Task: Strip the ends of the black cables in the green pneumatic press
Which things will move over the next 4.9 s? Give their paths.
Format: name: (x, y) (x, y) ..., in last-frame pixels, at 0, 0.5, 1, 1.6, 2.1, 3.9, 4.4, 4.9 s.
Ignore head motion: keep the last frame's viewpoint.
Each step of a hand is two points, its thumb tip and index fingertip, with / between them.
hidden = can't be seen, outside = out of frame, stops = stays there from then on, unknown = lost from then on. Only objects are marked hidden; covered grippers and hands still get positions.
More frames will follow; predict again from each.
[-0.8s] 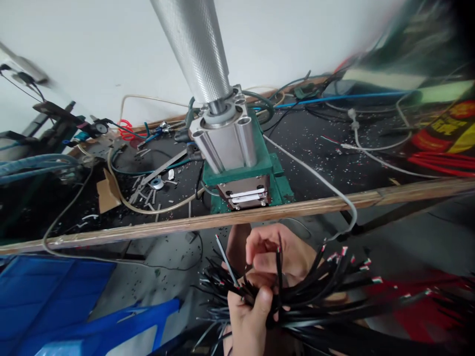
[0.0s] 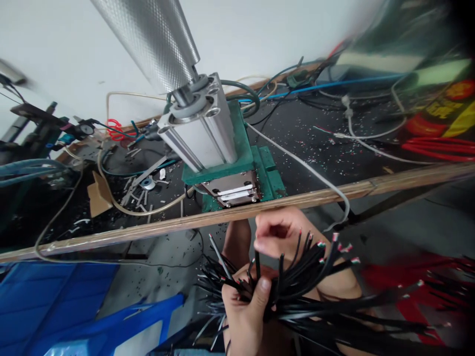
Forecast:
bundle of black cables: (286, 299) (274, 298) (260, 295) (258, 294) (257, 297) (280, 298) (286, 299) (279, 307)
left hand: (268, 275)/(272, 277) (261, 275)/(268, 279) (254, 275)/(264, 278) (253, 271)/(264, 275) (253, 274)/(257, 273) (253, 269)/(262, 279) (260, 262)/(265, 281) (258, 277)/(259, 280)
right hand: (252, 251)/(260, 256) (230, 219)/(235, 244) (226, 207)/(232, 238) (222, 203)/(232, 237) (214, 205)/(229, 233) unknown

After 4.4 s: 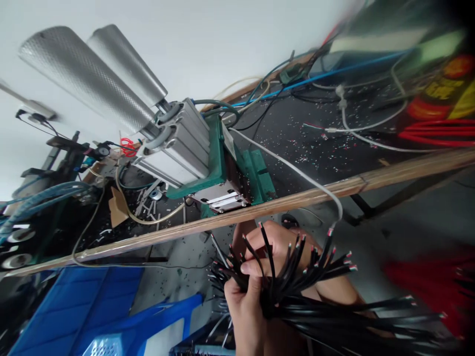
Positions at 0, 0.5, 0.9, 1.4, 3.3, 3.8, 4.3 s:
bundle of black cables: (282, 299) (270, 306) (263, 304) (252, 298) (270, 306) (267, 305) (266, 303)
left hand: (255, 264)/(264, 281) (255, 278)/(259, 281) (256, 278)/(262, 279) (249, 272)/(238, 261) (237, 274)/(255, 284) (244, 271)/(258, 295) (243, 270)/(259, 287)

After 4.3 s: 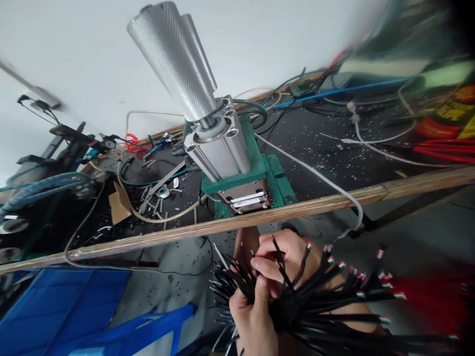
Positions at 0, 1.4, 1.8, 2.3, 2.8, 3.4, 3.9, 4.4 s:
bundle of black cables: (289, 311) (275, 306) (275, 305) (283, 310) (287, 301) (290, 306) (280, 306) (278, 305)
left hand: (261, 274)/(274, 295) (265, 267)/(271, 276) (263, 270)/(269, 270) (257, 271)/(273, 293) (259, 268)/(271, 286) (269, 275)/(281, 304) (261, 271)/(266, 292) (264, 270)/(269, 295)
right hand: (250, 265)/(262, 276) (236, 207)/(246, 232) (235, 207)/(244, 231) unknown

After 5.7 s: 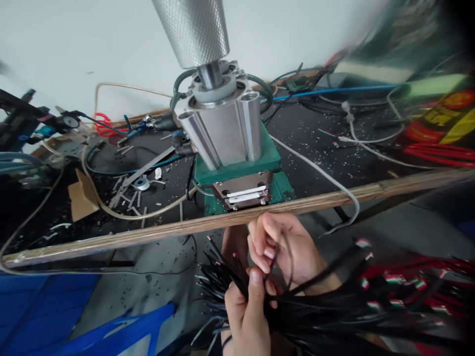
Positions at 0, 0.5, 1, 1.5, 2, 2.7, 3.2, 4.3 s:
bundle of black cables: (289, 316) (286, 314) (289, 311) (285, 320) (278, 319) (272, 319) (279, 323) (284, 318)
left hand: (250, 269)/(261, 286) (251, 272)/(261, 293) (259, 273)/(266, 291) (257, 280)/(263, 294) (253, 279)/(261, 303) (250, 269)/(265, 306) (244, 277)/(256, 293) (244, 275)/(258, 305)

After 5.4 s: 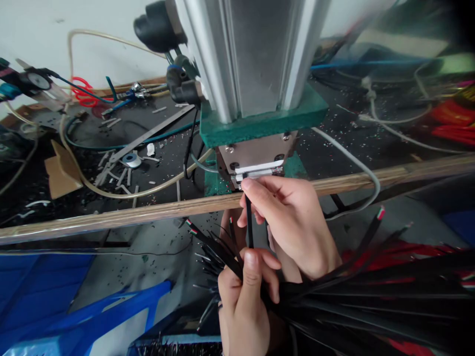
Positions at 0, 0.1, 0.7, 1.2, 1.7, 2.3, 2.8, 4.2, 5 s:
left hand: (248, 248)/(275, 271) (248, 248)/(276, 273) (248, 249)/(277, 267) (245, 247)/(266, 281) (261, 258)/(268, 295) (260, 248)/(272, 275) (260, 248)/(264, 266) (262, 249)/(268, 269) (263, 244)/(270, 274)
right hand: (232, 182)/(245, 212) (231, 183)/(245, 212) (230, 183)/(244, 211) (266, 197)/(254, 238) (227, 244)/(247, 255) (240, 178)/(245, 208) (238, 175)/(244, 205) (239, 177)/(247, 208) (236, 177)/(245, 210)

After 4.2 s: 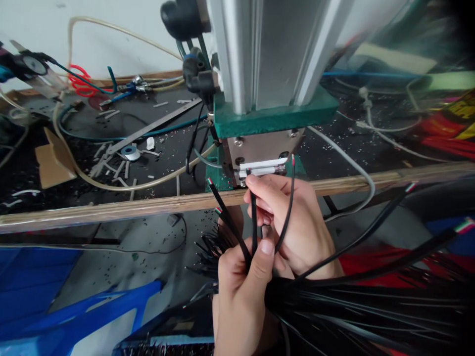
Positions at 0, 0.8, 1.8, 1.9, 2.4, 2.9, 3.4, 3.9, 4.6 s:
bundle of black cables: (291, 302) (288, 301) (288, 296) (284, 294) (292, 303) (286, 300) (282, 299) (282, 300) (290, 301)
left hand: (262, 245)/(266, 266) (263, 240)/(268, 271) (250, 243)/(270, 280) (256, 247)/(266, 290) (270, 254)/(268, 252) (253, 241)/(262, 252) (253, 239)/(263, 256) (254, 235)/(264, 268) (247, 239)/(270, 272)
right hand: (243, 173)/(249, 205) (240, 172)/(247, 206) (273, 193)/(252, 239) (242, 209)/(240, 231) (238, 203)/(254, 227) (245, 173)/(250, 211) (246, 172)/(250, 211) (236, 176)/(251, 211) (270, 199)/(264, 245)

